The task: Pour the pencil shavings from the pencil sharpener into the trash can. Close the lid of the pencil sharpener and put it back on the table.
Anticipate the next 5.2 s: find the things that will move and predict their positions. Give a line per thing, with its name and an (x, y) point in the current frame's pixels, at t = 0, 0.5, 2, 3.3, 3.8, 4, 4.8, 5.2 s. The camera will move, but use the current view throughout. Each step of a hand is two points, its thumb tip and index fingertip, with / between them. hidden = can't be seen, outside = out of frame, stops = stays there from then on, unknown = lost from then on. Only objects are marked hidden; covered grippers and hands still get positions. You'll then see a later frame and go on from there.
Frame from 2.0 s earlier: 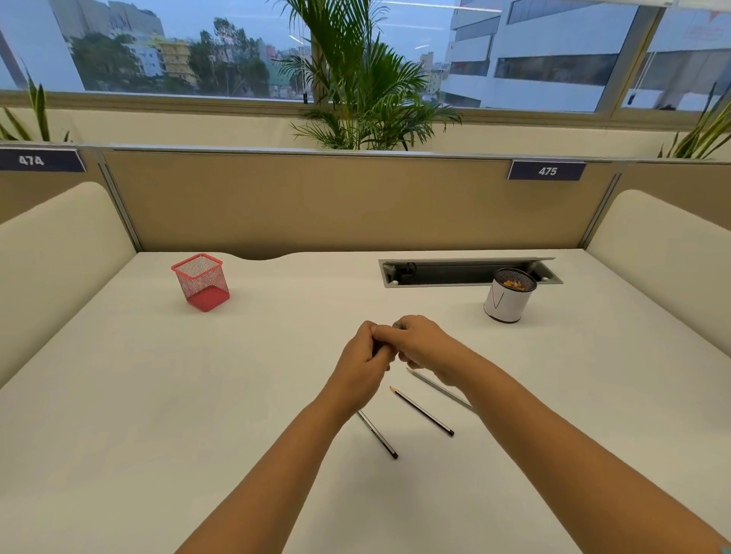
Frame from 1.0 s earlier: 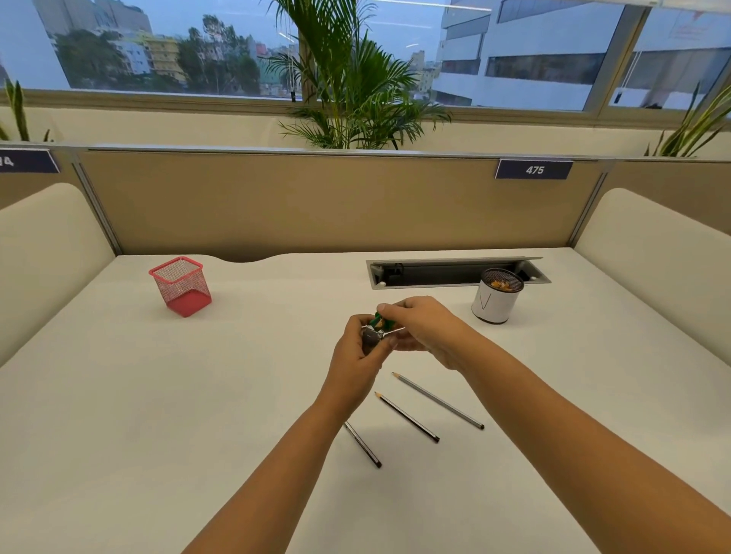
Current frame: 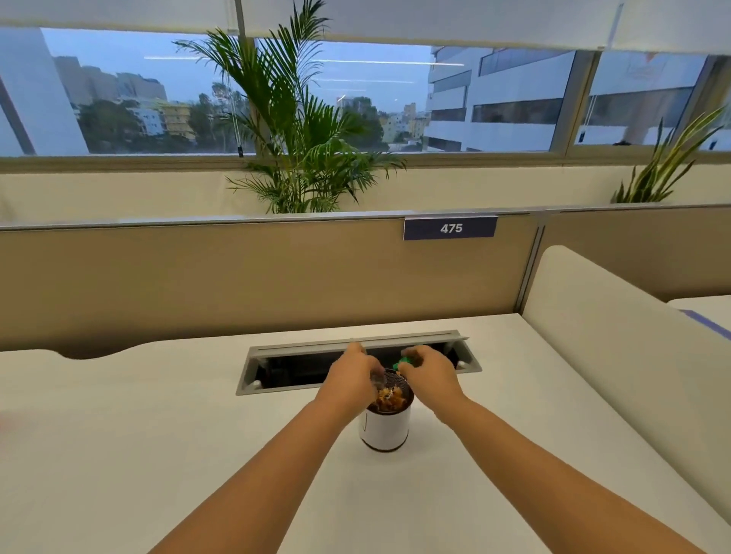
clear sharpener container: (378, 377) (368, 355) (384, 389) (291, 463) outside outside outside outside
green sharpener lid: (403, 363) (401, 363) (399, 362) (338, 434) outside outside outside outside
left hand: (379, 382)/(381, 364) (369, 358)/(368, 343) (379, 357)/(369, 369) (288, 469)/(295, 461) outside outside outside outside
right hand: (401, 362)/(404, 350) (405, 364)/(404, 353) (402, 363)/(397, 347) (346, 431)/(340, 434) outside/(231, 546) outside outside outside

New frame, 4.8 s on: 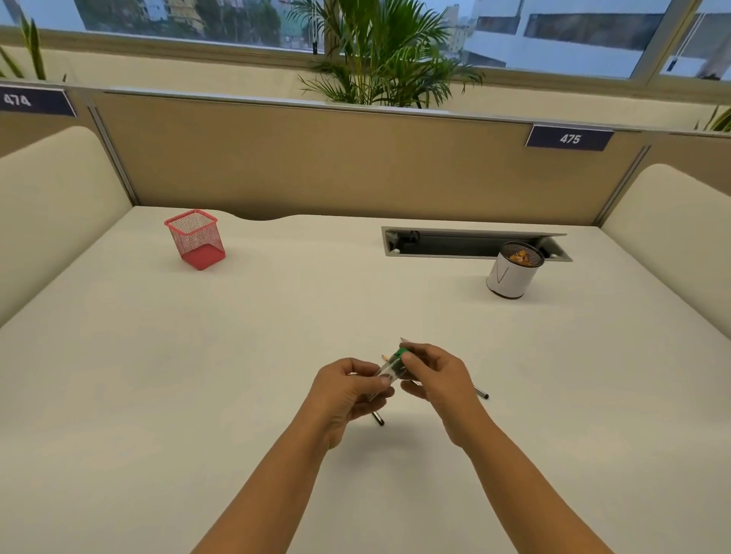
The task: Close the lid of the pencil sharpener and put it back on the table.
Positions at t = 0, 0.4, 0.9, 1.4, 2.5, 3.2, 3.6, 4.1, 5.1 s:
clear sharpener container: (387, 372) (398, 370) (399, 359) (400, 362) (402, 357) (392, 353) (400, 346) (463, 298) (454, 292)
green sharpener lid: (401, 355) (403, 349) (410, 347) (410, 340) (409, 327) (395, 323) (396, 323) (460, 284) (449, 278)
left hand: (389, 384)/(380, 373) (407, 368)/(410, 361) (412, 369)/(406, 349) (414, 363)/(407, 348) (413, 339)/(418, 340) (400, 333)/(400, 332) (407, 334)/(394, 332) (359, 337)/(354, 332) (352, 345)/(354, 338)
right hand: (403, 355)/(397, 345) (409, 372)/(399, 333) (422, 353)/(403, 332) (415, 332)/(420, 343) (390, 377)/(398, 313) (382, 379)/(416, 301) (402, 358)/(408, 353) (463, 307)/(471, 308) (456, 291)/(475, 287)

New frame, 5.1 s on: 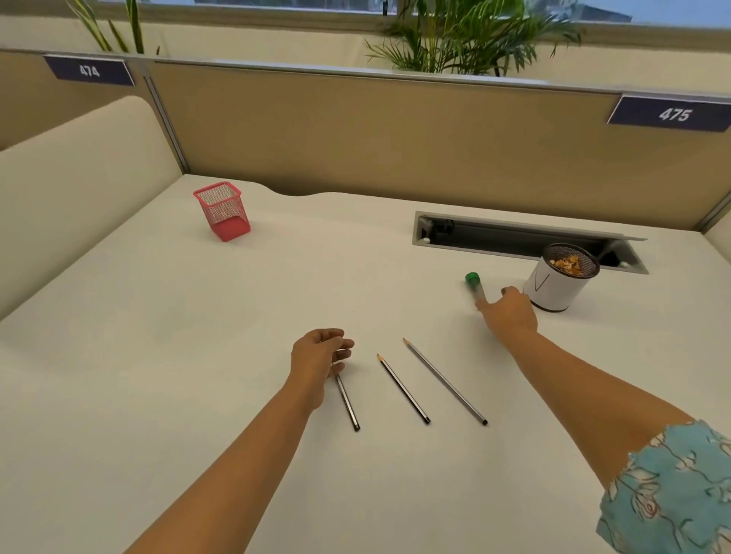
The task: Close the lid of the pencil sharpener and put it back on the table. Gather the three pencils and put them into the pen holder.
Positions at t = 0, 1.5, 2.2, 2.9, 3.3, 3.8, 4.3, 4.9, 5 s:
black striped pencil: (346, 399) (174, 381) (156, 350) (176, 321) (167, 314) (138, 296) (112, 276) (132, 158) (143, 155)
black striped pencil: (403, 388) (403, 388) (387, 376) (279, 341) (274, 335) (258, 319) (243, 302) (219, 177) (219, 173)
long gray pencil: (445, 382) (445, 382) (445, 382) (445, 382) (404, 357) (257, 329) (238, 308) (214, 183) (216, 178)
left hand: (340, 340)/(344, 333) (259, 373)/(268, 374) (275, 350)/(287, 354) (279, 327)/(290, 333) (276, 322)/(286, 327) (261, 307)/(274, 309) (243, 286)/(260, 291) (215, 296)/(221, 278) (217, 291)/(222, 274)
right hand: (478, 295)/(504, 293) (296, 377)/(301, 384) (395, 380)/(398, 379) (388, 337)/(396, 324) (415, 360)/(418, 360) (264, 320)/(267, 315) (239, 303)/(246, 313) (215, 179)/(220, 182) (216, 175)/(220, 179)

